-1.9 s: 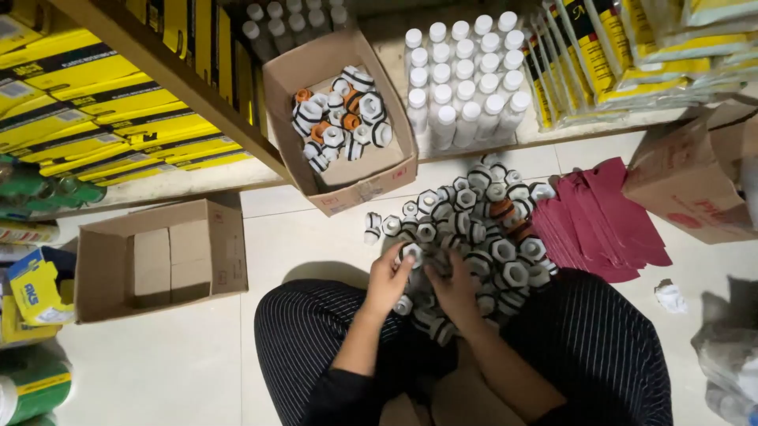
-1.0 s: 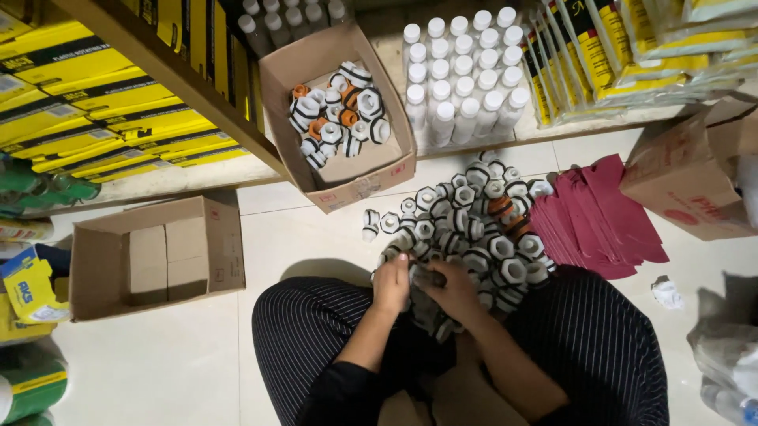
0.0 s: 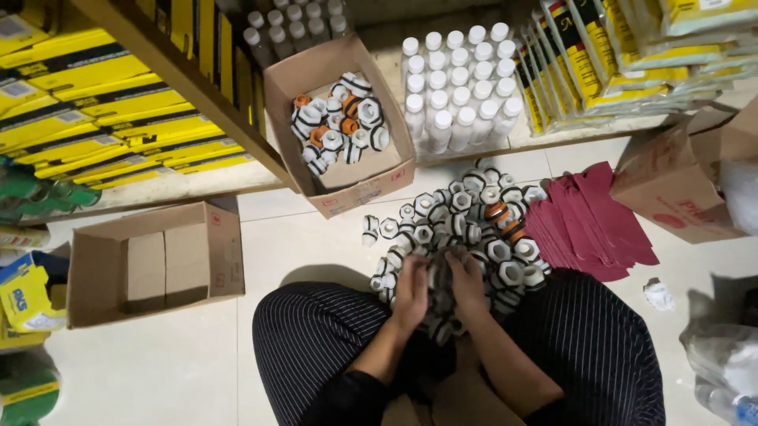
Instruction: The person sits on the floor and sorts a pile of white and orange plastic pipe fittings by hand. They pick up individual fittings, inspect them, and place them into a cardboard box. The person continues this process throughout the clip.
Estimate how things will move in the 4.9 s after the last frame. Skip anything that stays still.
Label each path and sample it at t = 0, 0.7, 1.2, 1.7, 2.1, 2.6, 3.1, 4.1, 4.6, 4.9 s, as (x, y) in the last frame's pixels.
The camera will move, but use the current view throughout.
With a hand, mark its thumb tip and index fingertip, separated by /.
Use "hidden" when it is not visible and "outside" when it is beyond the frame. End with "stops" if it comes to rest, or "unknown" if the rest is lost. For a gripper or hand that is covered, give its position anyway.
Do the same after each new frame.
grey wiping cloth: (439, 275) (440, 266) (424, 280) (421, 284) (433, 287) (467, 281) (465, 275) (435, 270) (439, 273) (421, 279)
white pipe fitting with black rings: (425, 267) (416, 273) (418, 266) (416, 268) (416, 280) hidden hidden hidden hidden hidden
white pipe fitting with black rings: hidden hidden hidden hidden hidden hidden (394, 282) (417, 275) (419, 283) (406, 266)
left hand: (415, 266)/(425, 259) (394, 250)/(420, 247) (414, 251)/(419, 246) (415, 250)/(410, 242) (415, 278)/(415, 273) (349, 182)/(317, 165) (413, 291)/(395, 271) (403, 264)/(417, 255) (408, 264)/(430, 276) (391, 257)/(417, 250)
right hand: (445, 243)/(467, 252) (424, 255)/(445, 249) (406, 276)/(420, 258) (411, 288)/(421, 270) (431, 282)/(436, 269) (489, 262)/(485, 253) (486, 260)/(476, 264) (427, 268)/(438, 257) (430, 267)/(435, 265) (415, 284)/(421, 268)

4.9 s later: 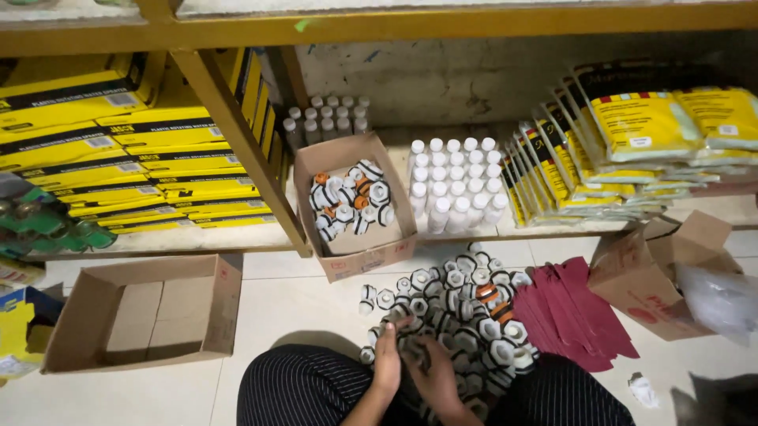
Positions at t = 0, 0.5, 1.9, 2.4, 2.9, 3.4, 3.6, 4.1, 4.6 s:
grey wiping cloth: (415, 350) (415, 355) (416, 362) (443, 346) (448, 340) (438, 343) (451, 342) (427, 361) (435, 346)
white pipe fitting with black rings: (402, 335) (398, 343) (398, 333) (416, 341) (423, 343) (415, 332) (426, 338) (418, 325) (411, 342)
left hand: (388, 324)/(413, 320) (380, 325)/(405, 319) (376, 323)/(402, 319) (417, 346)/(417, 330) (431, 349)/(425, 356) (424, 343)/(431, 346) (441, 357)/(428, 365) (414, 334)/(419, 334) (413, 345)/(417, 340)
right hand: (409, 355)/(415, 340) (408, 357)/(411, 342) (407, 359)/(409, 350) (440, 336)/(441, 334) (450, 332)/(458, 329) (434, 335)/(437, 330) (448, 324)/(449, 329) (424, 342)/(412, 342) (447, 324)/(432, 327)

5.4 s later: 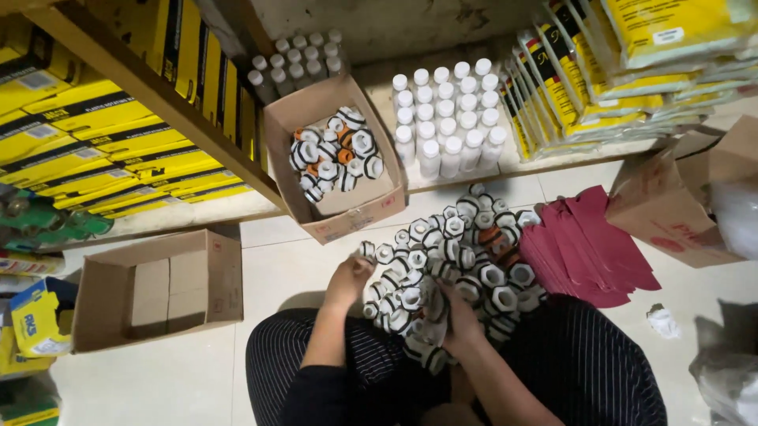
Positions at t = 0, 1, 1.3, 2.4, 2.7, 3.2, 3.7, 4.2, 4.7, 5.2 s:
grey wiping cloth: (435, 302) (422, 307) (409, 311) (423, 297) (422, 299) (412, 300) (413, 302) (424, 320) (445, 301) (441, 301)
white pipe fitting with black rings: (366, 252) (411, 293) (397, 297) (408, 297) (406, 297) (403, 301) (402, 295) (399, 303) (324, 181) hidden
left hand: (372, 265)/(370, 264) (411, 287)/(417, 310) (382, 284)/(410, 282) (395, 288)/(400, 281) (393, 286)/(412, 303) (386, 284)/(401, 275) (390, 280)/(391, 274) (401, 296)/(404, 291) (315, 194)/(292, 195) (403, 296)/(380, 276)
right hand: (441, 280)/(430, 282) (423, 295)/(434, 281) (403, 315)/(411, 305) (412, 296)/(421, 285) (416, 297)/(422, 286) (402, 305)/(403, 292) (415, 309)/(403, 295) (424, 305)/(415, 301) (433, 294)/(430, 299) (433, 294)/(434, 294)

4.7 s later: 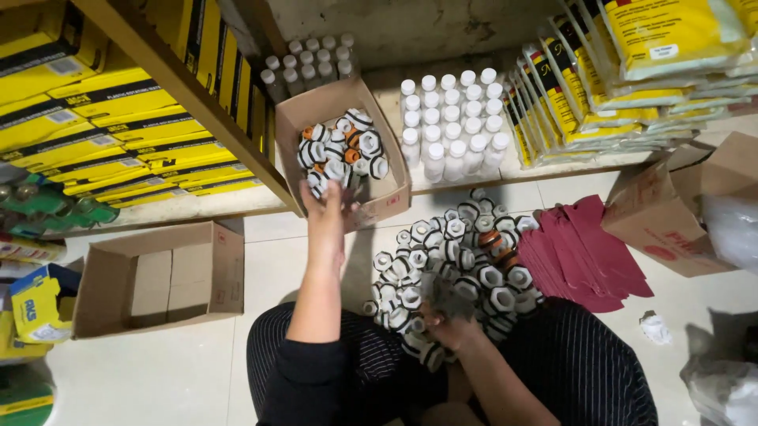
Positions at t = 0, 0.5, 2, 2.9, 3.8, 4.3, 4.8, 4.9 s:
grey wiping cloth: (445, 297) (441, 297) (444, 290) (432, 286) (425, 293) (429, 301) (433, 294) (434, 292)
white pipe fitting with black rings: hidden (390, 280) (413, 274) (412, 275) (411, 276) (417, 284) hidden hidden
left hand: (328, 183)/(303, 185) (405, 291)/(382, 271) (399, 268)/(415, 260) (415, 282)/(417, 289) (404, 276)/(416, 281) (414, 281)/(420, 281) (366, 201)/(324, 169) (375, 221)/(369, 218)
right hand: (435, 290)/(431, 294) (434, 290)/(435, 290) (434, 284)/(445, 292) (411, 274)/(445, 270) (414, 274)/(442, 274) (425, 292)/(437, 284) (425, 271)/(449, 273) (421, 269)/(447, 272)

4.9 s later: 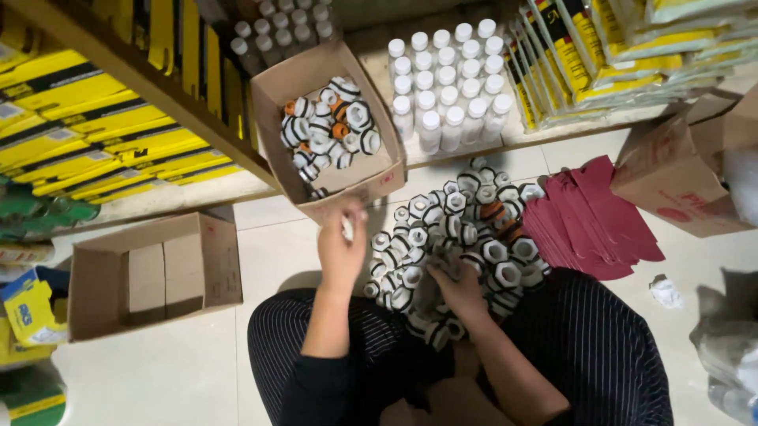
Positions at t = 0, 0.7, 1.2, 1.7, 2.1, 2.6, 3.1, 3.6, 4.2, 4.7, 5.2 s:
grey wiping cloth: (435, 278) (428, 277) (418, 290) (420, 291) (428, 278) (437, 286) (426, 283) (428, 297) (436, 284) (421, 282) (419, 284)
white pipe fitting with black rings: (380, 241) (372, 244) (407, 275) (412, 267) (411, 257) (422, 268) (412, 264) (421, 280) (420, 264) (414, 270) (409, 269)
left hand: (366, 208)/(360, 206) (381, 250)/(368, 248) (403, 263)/(414, 273) (404, 262)/(414, 255) (411, 260)/(415, 261) (423, 270)/(421, 279) (408, 262)/(407, 279) (414, 267)/(413, 283) (423, 268)/(420, 249) (403, 248)/(417, 256) (402, 257)/(417, 255)
right hand: (420, 257)/(448, 254) (422, 266)/(437, 248) (422, 299)/(427, 269) (419, 281)/(442, 265) (420, 265)/(441, 249) (444, 249)/(464, 265) (420, 251)/(440, 257) (417, 242)/(438, 261) (429, 246)/(451, 253) (421, 285)/(428, 259) (417, 288)/(425, 264)

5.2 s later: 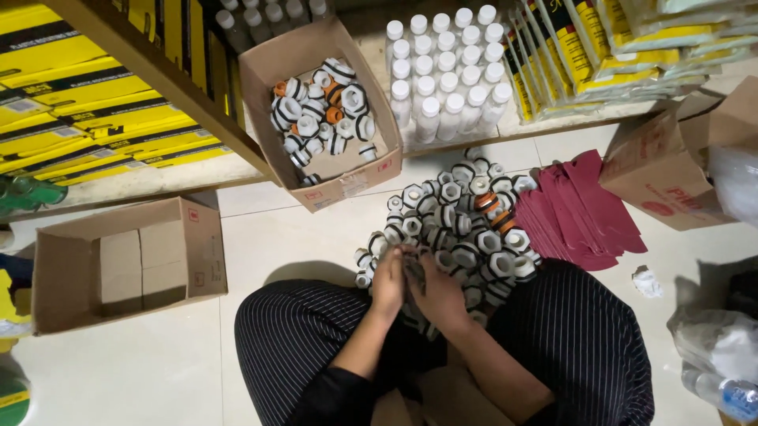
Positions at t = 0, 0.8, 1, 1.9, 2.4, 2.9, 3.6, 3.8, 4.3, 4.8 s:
grey wiping cloth: (413, 275) (421, 271) (422, 276) (414, 267) (410, 281) (442, 273) (441, 260) (429, 267) (408, 282) (423, 280)
white pipe fitting with black rings: (405, 259) (408, 268) (404, 269) (389, 262) (399, 280) hidden hidden hidden hidden hidden
white pipe fitting with black rings: hidden hidden hidden hidden (379, 248) (379, 248) (385, 241) (406, 271) (395, 265) (404, 259)
left hand: (399, 247)/(413, 245) (403, 235)/(405, 243) (401, 244)/(403, 251) (360, 246)/(388, 244) (413, 286)/(411, 292) (351, 168)/(338, 157) (405, 248)/(391, 246) (396, 255)/(403, 274) (381, 241)/(391, 249) (392, 257)/(404, 250)
right hand: (412, 278)/(420, 254) (421, 267)/(435, 250) (424, 284)/(420, 264) (399, 263)/(416, 250) (401, 282)/(403, 263) (450, 236)/(451, 242) (452, 238)/(459, 233) (423, 253)/(431, 239) (415, 288)/(401, 269) (415, 268)/(425, 261)

